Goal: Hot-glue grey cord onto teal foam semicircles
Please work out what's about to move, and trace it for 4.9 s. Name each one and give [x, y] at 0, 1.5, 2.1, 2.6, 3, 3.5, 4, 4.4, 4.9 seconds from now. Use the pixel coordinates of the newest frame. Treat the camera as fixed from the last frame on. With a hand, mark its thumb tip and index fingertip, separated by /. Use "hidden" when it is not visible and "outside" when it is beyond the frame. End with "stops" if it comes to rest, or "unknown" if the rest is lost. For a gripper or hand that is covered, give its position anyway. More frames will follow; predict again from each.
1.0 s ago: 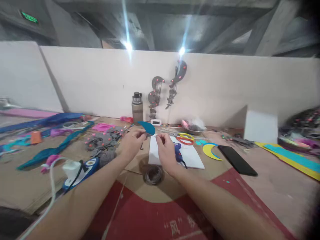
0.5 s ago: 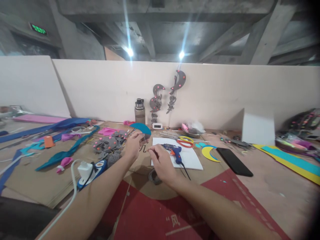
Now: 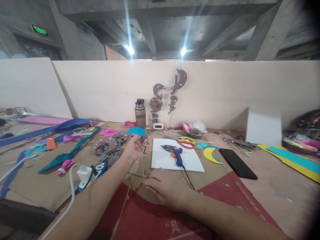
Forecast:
teal foam crescent: [138, 131] [165, 135] [165, 137] [163, 138] [155, 135] stops
blue hot glue gun: [174, 152] [174, 152] [174, 152] [174, 152] [174, 152] [174, 152] [175, 151] [176, 150] [184, 142]
loose coil of grey cord: [147, 179] [164, 176] [160, 178] [158, 177] [156, 176] stops
left hand: [141, 137]/[138, 137] [166, 143]/[165, 142] [166, 146]/[165, 144] [164, 147]/[164, 146] [158, 141]/[157, 141] stops
right hand: [149, 188]/[148, 188] [181, 145]/[177, 142] [179, 148]/[177, 145] [180, 148]/[181, 149] [181, 147]/[185, 150] [179, 148]/[178, 149] [176, 155]/[183, 155] [181, 156]/[182, 154] [180, 151]/[181, 146]

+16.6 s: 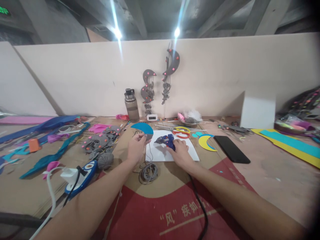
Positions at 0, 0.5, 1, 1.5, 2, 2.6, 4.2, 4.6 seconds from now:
blue hot glue gun: [166, 141] [164, 143] [173, 144] stops
right hand: [168, 147]/[170, 146] [167, 143]/[169, 143] [150, 137]/[155, 136] [155, 135]/[155, 136] [158, 133]/[158, 135] [159, 133]/[158, 135] [158, 133]/[158, 136] [156, 134]/[156, 137]

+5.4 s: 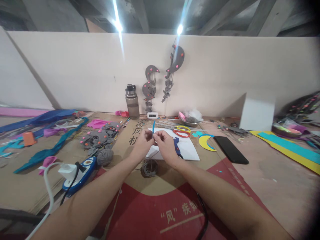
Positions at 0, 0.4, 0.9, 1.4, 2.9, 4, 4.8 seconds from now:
blue hot glue gun: [176, 143] [176, 143] [176, 143] [176, 143] hidden [179, 131] [169, 135]
loose coil of grey cord: [149, 168] [149, 167] [150, 166] [150, 165] hidden [140, 180] [141, 180]
left hand: [157, 138]/[152, 133] [153, 134]/[151, 134] [155, 134]/[153, 134] [152, 132]/[151, 133] unknown
right hand: [155, 135]/[154, 137] [156, 136]/[155, 137] [156, 135]/[156, 137] [156, 135]/[155, 137] [152, 147]/[147, 159] [177, 139]/[177, 137] unknown

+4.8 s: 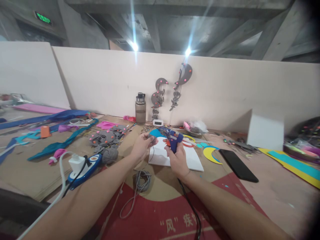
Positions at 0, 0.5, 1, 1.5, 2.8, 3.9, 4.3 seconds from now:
blue hot glue gun: [174, 140] [167, 141] stops

